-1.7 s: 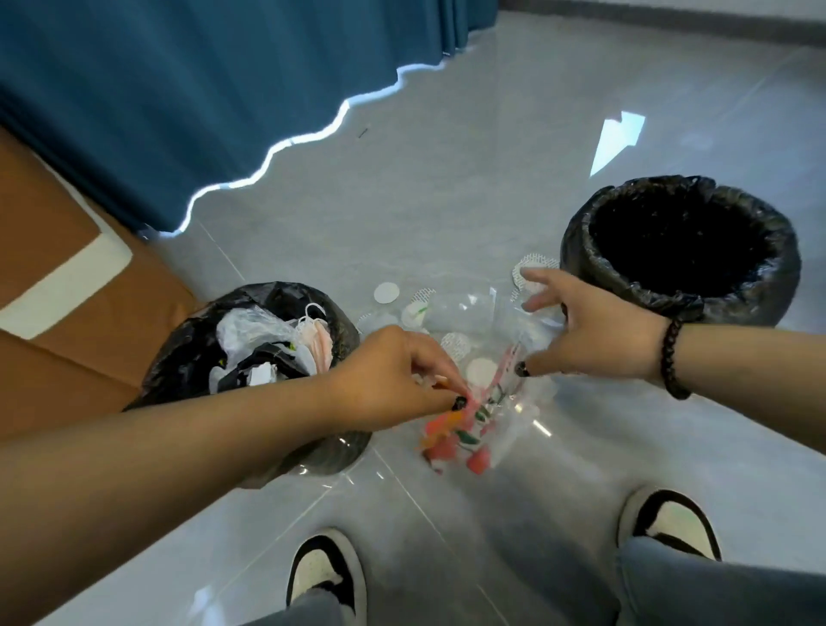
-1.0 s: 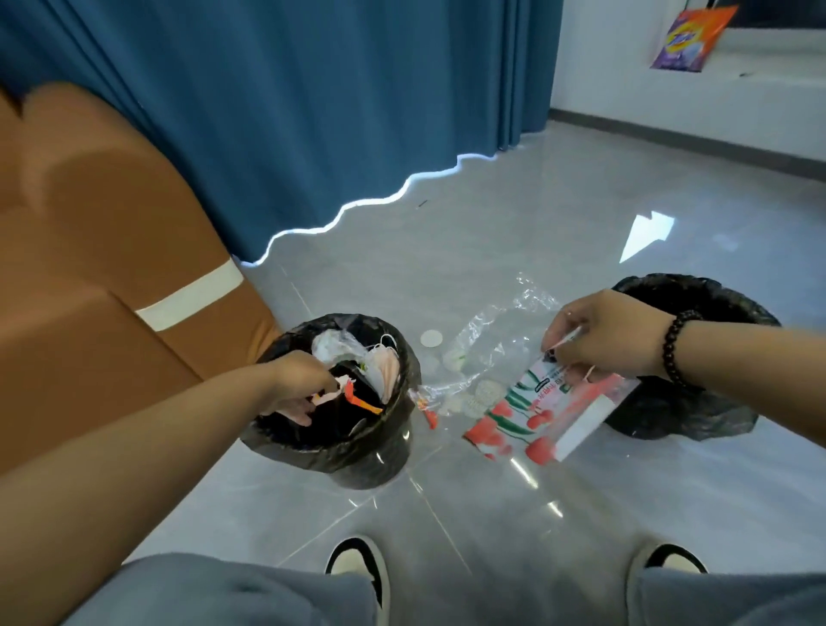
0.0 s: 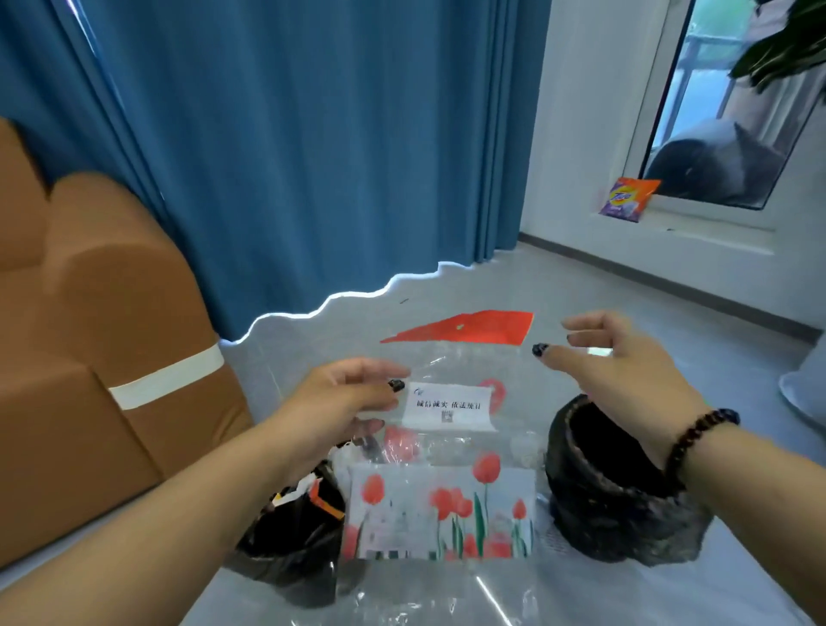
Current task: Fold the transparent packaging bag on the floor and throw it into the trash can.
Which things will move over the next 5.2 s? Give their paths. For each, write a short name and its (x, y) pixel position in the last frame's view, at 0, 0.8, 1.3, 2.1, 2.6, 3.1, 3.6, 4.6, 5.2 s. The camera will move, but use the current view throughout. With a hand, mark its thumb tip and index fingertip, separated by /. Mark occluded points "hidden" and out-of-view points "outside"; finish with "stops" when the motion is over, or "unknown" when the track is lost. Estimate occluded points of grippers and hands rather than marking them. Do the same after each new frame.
tulip-print transparent packaging bag: (445, 484) (446, 538) (442, 526) (450, 513) (466, 530) (452, 497) (428, 505) (447, 478) (447, 475)
left hand: (393, 399)/(408, 379) (384, 391)/(418, 397) (414, 383)/(410, 374) (392, 366)/(413, 351) (420, 419)/(418, 401) (396, 367)/(416, 353) (398, 388)/(406, 360) (397, 397)/(394, 365) (388, 402)/(403, 382)
right hand: (532, 349)/(551, 329) (539, 405)/(501, 402) (511, 405)/(502, 393) (531, 411)/(498, 393) (518, 401)/(507, 389) (533, 399)/(513, 376) (518, 409)/(510, 377) (517, 408)/(513, 383) (511, 410)/(504, 381)

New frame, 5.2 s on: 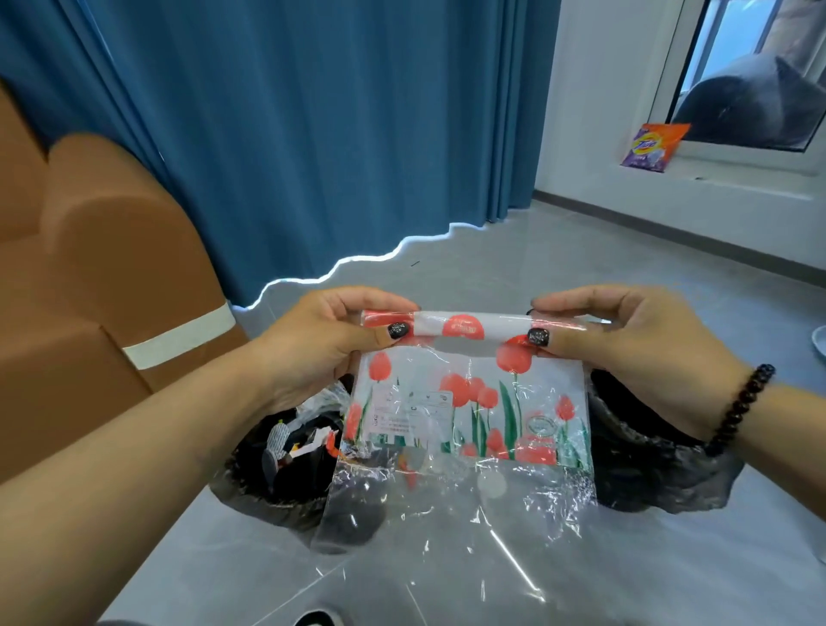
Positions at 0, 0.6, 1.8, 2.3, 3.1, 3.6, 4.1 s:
tulip-print transparent packaging bag: (467, 413) (476, 402) (469, 352) (476, 342) (471, 338) (397, 352) (258, 450)
left hand: (401, 341)/(417, 319) (410, 331)/(416, 287) (415, 338)/(419, 316) (425, 347)/(435, 328) (419, 366)/(437, 333) (357, 354)/(368, 352) (277, 445)/(221, 443)
right hand: (539, 339)/(529, 314) (532, 342)/(526, 319) (535, 340)/(520, 328) (537, 338)/(530, 328) (541, 329)/(523, 309) (522, 373)/(510, 334) (514, 413)/(494, 397)

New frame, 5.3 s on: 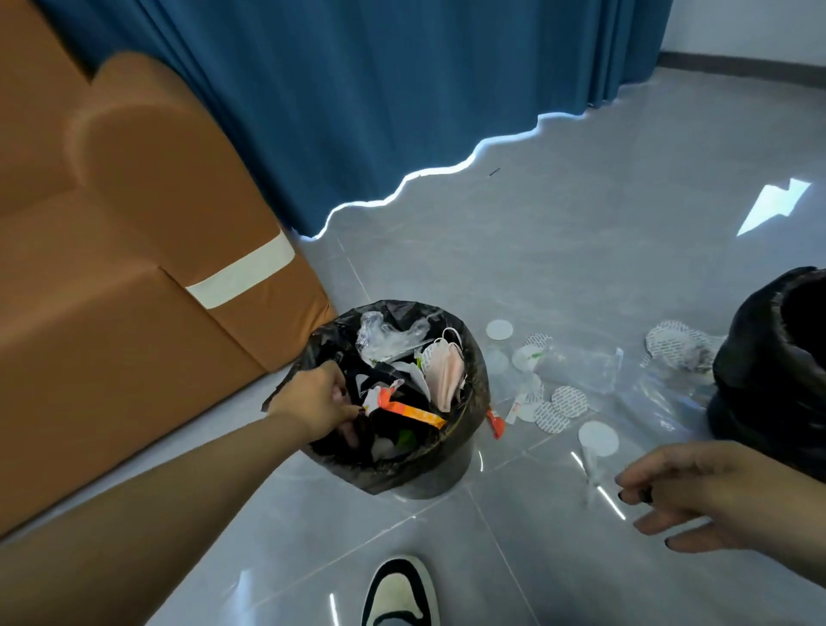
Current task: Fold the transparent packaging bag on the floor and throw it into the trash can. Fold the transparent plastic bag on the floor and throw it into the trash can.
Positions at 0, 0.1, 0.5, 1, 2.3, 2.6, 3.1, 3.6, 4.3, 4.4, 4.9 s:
tulip-print transparent packaging bag: (348, 432) (345, 434) (336, 424) (324, 412) stops
crumpled white scrap: (591, 475) (591, 475) (591, 475) (593, 462) (725, 484) (743, 508) (762, 544) (787, 589) hidden hidden hidden
white round disc: (598, 439) (598, 439) (598, 439) (598, 439) (604, 441) (639, 472) (726, 512) (758, 509) (728, 501) (723, 500) (692, 492)
frosted transparent plastic bag: (663, 405) (663, 405) (663, 405) (663, 405) (663, 405) (663, 405) (662, 409) (660, 429) (597, 507) (569, 508) (573, 555)
left hand: (361, 406)/(340, 388) (360, 407)/(337, 374) (483, 348)/(483, 334) (611, 481)/(575, 464) (614, 458)/(591, 423) (637, 472)/(629, 465) (669, 454)/(679, 448) (653, 454)/(665, 428) (582, 506)/(590, 464) (574, 494)/(576, 452) (550, 478)/(578, 463)
right hand: (651, 507)/(628, 505) (661, 517)/(638, 513) (670, 507)/(647, 506) (737, 524)/(713, 520) (716, 484)/(691, 480) (709, 510)/(708, 493) (727, 510)/(752, 521) (732, 516)/(768, 519) (623, 491)/(613, 481) (630, 487)/(626, 485) (644, 490)/(650, 479)

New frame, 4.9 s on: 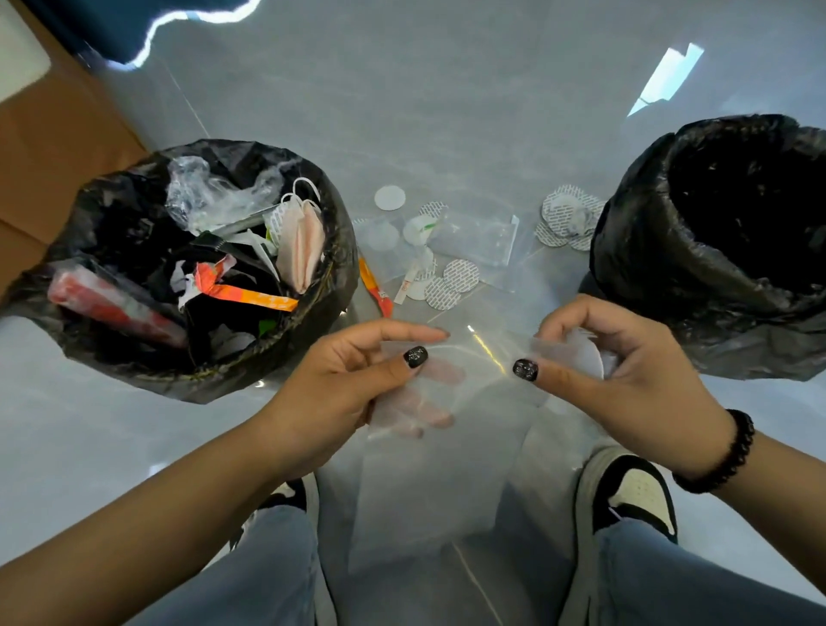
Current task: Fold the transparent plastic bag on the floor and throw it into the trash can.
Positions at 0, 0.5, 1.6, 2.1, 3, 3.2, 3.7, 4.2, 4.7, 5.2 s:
crumpled white scrap: hidden (624, 478) hidden (632, 496) (620, 506) (613, 497) (607, 506) (603, 506) stops
white round disc: (578, 361) (570, 433) hidden (577, 467) (559, 474) (561, 458) (561, 476) (558, 476) (556, 476) (550, 468)
frosted transparent plastic bag: (445, 439) (468, 401) (456, 415) (475, 419) (467, 429) (467, 419) (465, 448) (464, 460) (474, 441) (477, 435)
left hand: (418, 363)/(451, 342) (427, 387)/(438, 376) (441, 410)/(450, 391) (435, 406)/(439, 372) (436, 410)/(452, 399) (438, 406)/(450, 373) (447, 439)/(454, 399) (442, 411)/(459, 400) (451, 420)/(461, 395) (441, 425)/(459, 415)
right hand: (527, 366)/(534, 351) (568, 365)/(524, 364) (518, 401)/(496, 393) (523, 426)/(520, 439) (518, 410)/(497, 419) (514, 411)/(497, 399) (516, 411)/(489, 409) (514, 420)/(496, 385) (517, 416)/(495, 401) (515, 426)/(492, 394)

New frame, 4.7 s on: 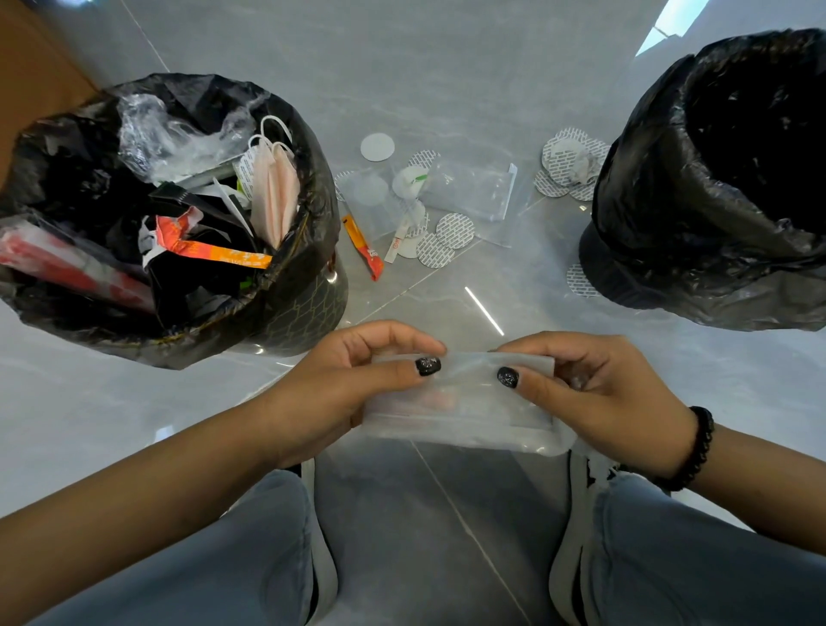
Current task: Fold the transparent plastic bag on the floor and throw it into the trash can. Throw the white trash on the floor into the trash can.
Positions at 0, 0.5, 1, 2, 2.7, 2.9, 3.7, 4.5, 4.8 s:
crumpled white scrap: (596, 465) (595, 464) (589, 454) (574, 429) (562, 424) (562, 428) (544, 424) (495, 337) (484, 357)
white round disc: (551, 435) (545, 427) (535, 415) (511, 385) (513, 412) (515, 415) (495, 406) (316, 230) (142, 233)
frosted transparent plastic bag: (462, 401) (464, 394) (462, 402) (152, 118) (128, 193) (78, 169) (235, 283) (213, 272) (200, 265)
left hand: (440, 379)/(450, 353) (429, 385)/(448, 375) (435, 388)/(458, 392) (217, 149)/(153, 92) (85, 211)/(89, 162) outside/(11, 122) (237, 284)/(240, 259) (320, 246)/(308, 215) (130, 243)/(140, 194)
right hand: (511, 374)/(487, 358) (508, 385)/(483, 351) (504, 392)/(478, 363) (525, 328)/(475, 314) (486, 373)/(468, 372) (488, 375)/(468, 375) (455, 374)/(462, 367) (519, 345)/(498, 247) (528, 366)/(490, 271)

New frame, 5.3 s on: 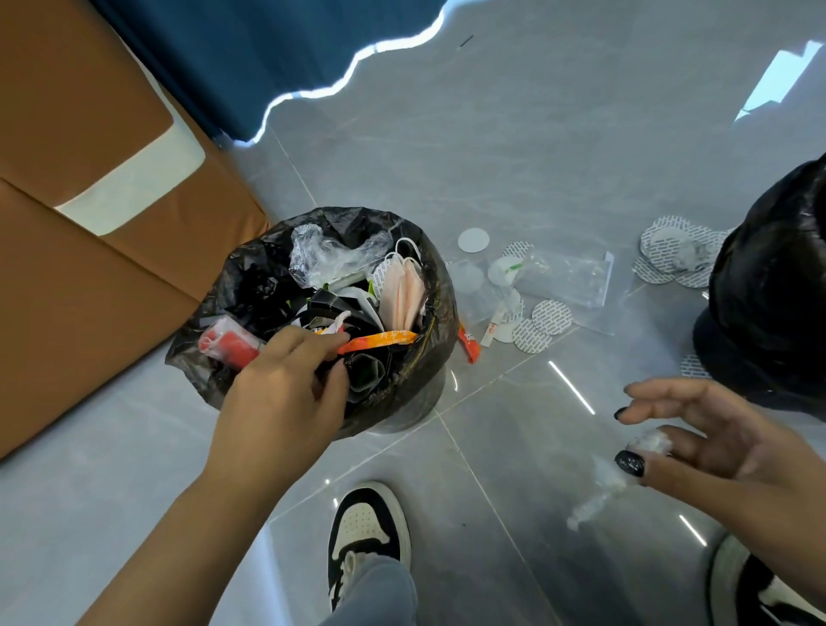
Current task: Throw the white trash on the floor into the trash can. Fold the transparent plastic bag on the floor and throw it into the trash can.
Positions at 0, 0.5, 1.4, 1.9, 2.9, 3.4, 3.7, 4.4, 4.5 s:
crumpled white scrap: (614, 475) (549, 446) (351, 375) stops
short orange-red wrapper: (469, 343) (469, 343) (469, 343) (469, 343) (485, 339) (501, 358) (679, 401) (702, 422) (702, 420)
left hand: (339, 361)/(347, 334) (511, 454)/(530, 444) (349, 379)/(348, 376) (539, 381)/(535, 346) (492, 373)/(494, 370) (505, 372)/(513, 373) (621, 390)/(634, 384) (491, 345)/(478, 330) (490, 350)/(481, 333)
right hand: (672, 532)/(619, 414) (647, 524)/(610, 458) (634, 481)/(613, 477) (650, 451)/(629, 407) (685, 466)/(665, 438) (658, 468)/(644, 443) (668, 444)/(681, 380) (681, 460)/(658, 458) (678, 460)/(656, 458)

